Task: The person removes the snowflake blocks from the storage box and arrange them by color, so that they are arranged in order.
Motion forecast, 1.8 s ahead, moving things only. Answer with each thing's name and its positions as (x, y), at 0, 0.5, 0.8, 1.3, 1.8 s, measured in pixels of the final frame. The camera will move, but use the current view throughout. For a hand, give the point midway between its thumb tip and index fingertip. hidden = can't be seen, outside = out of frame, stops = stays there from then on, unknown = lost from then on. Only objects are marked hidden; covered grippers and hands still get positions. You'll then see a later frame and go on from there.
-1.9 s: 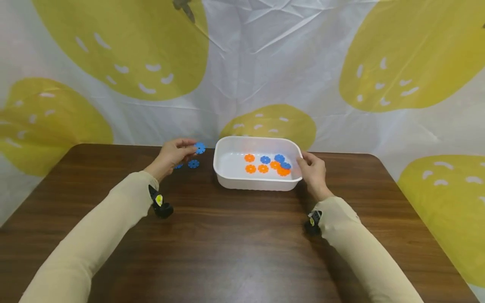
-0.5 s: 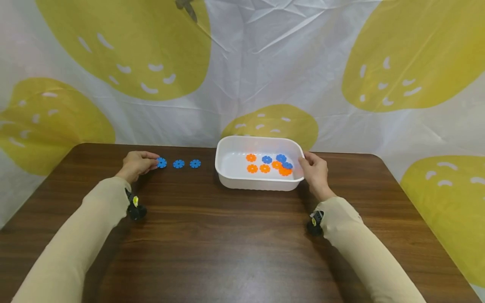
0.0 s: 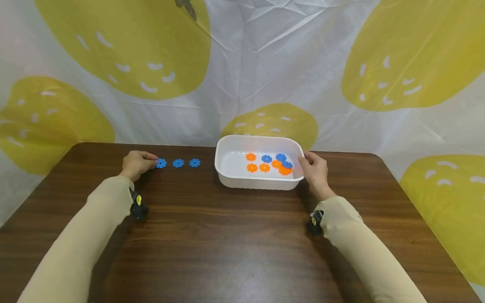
left hand: (165, 160) (165, 160) (165, 161) (165, 158) (209, 142)

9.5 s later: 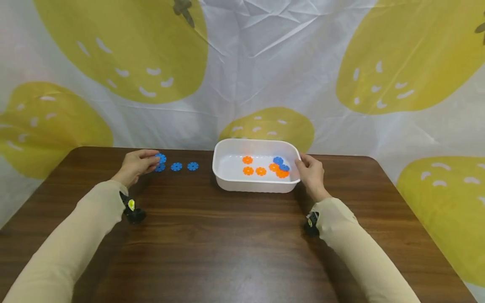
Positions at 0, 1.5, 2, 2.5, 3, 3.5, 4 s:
blue snowflake block: (161, 158) (142, 167) stops
left hand: (166, 155) (149, 164) (149, 164) (149, 164) (149, 165) (152, 158) (208, 146)

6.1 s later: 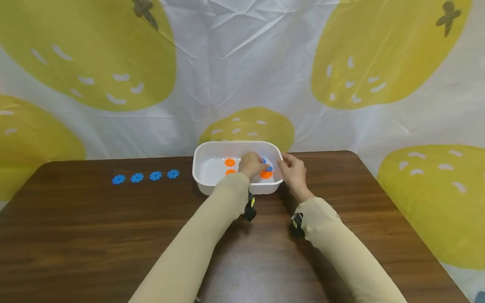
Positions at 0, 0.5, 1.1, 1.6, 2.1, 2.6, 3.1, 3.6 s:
blue snowflake block: (268, 168) (268, 168) (268, 167) (269, 167) (269, 164) (266, 159) (258, 156) (255, 155)
left hand: (268, 164) (267, 166) (267, 166) (268, 166) (269, 162) (266, 158) (259, 156) (255, 155)

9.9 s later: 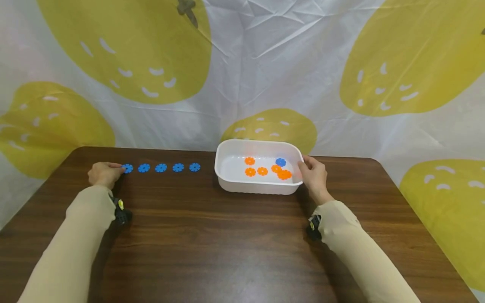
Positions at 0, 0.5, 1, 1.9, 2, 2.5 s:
left hand: (132, 168) (132, 168) (132, 168) (174, 149) (183, 148) (231, 145)

